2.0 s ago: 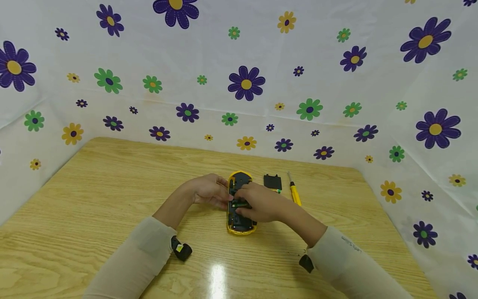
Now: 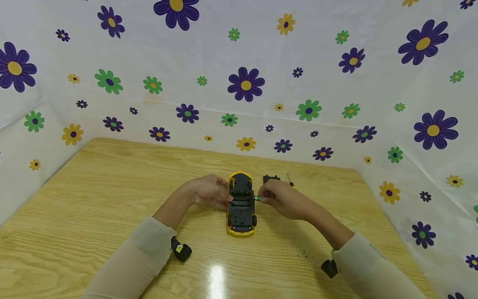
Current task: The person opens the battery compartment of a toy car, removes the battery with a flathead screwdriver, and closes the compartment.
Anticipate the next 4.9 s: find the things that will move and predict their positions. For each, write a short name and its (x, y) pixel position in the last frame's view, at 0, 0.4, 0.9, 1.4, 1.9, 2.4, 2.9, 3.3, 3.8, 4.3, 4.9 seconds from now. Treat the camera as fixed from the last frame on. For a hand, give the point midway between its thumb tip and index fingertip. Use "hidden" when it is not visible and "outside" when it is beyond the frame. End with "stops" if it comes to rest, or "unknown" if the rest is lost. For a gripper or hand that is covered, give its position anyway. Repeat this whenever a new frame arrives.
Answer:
green AA battery: (260, 199) (269, 202) (271, 207) stops
right hand: (261, 198) (269, 201) (272, 205) (271, 205) (274, 200) (279, 181) (276, 174) (273, 175) (272, 175) (274, 175) (277, 175)

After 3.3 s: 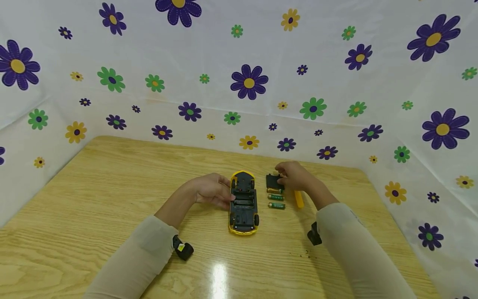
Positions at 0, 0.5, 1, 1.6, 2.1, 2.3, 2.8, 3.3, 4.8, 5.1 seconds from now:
black battery cover: (275, 181) (275, 180) (276, 180) (277, 179) (275, 172) (273, 174) (264, 182) (255, 190) (246, 198) (246, 198)
right hand: (276, 174) (275, 174) (277, 174) (280, 174) (281, 168) (280, 168) (269, 174) (259, 180) (250, 188) (251, 187)

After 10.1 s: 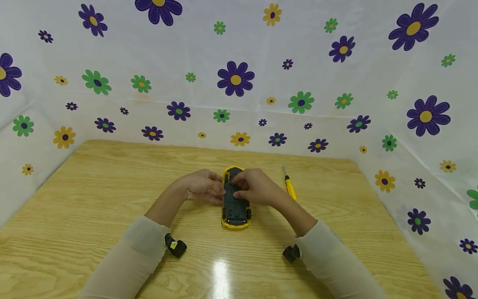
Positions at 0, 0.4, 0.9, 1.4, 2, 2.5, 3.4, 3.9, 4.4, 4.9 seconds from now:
yellow toy car: (236, 198) (237, 197) (237, 197) (237, 197) (237, 197) (237, 197) (235, 197) (229, 193) stops
left hand: (225, 184) (227, 184) (224, 182) (218, 190) (222, 194) (226, 193) (226, 192) (222, 187) (226, 185) (231, 184)

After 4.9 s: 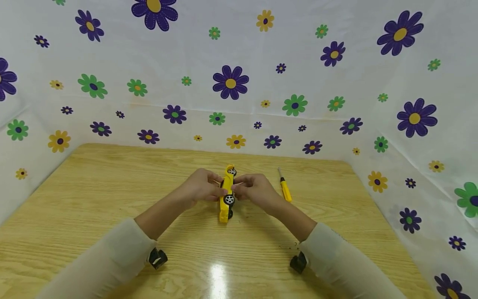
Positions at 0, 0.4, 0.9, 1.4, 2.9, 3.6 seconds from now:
right hand: (234, 184) (234, 183) (234, 185) (234, 184) (242, 190) (242, 196)

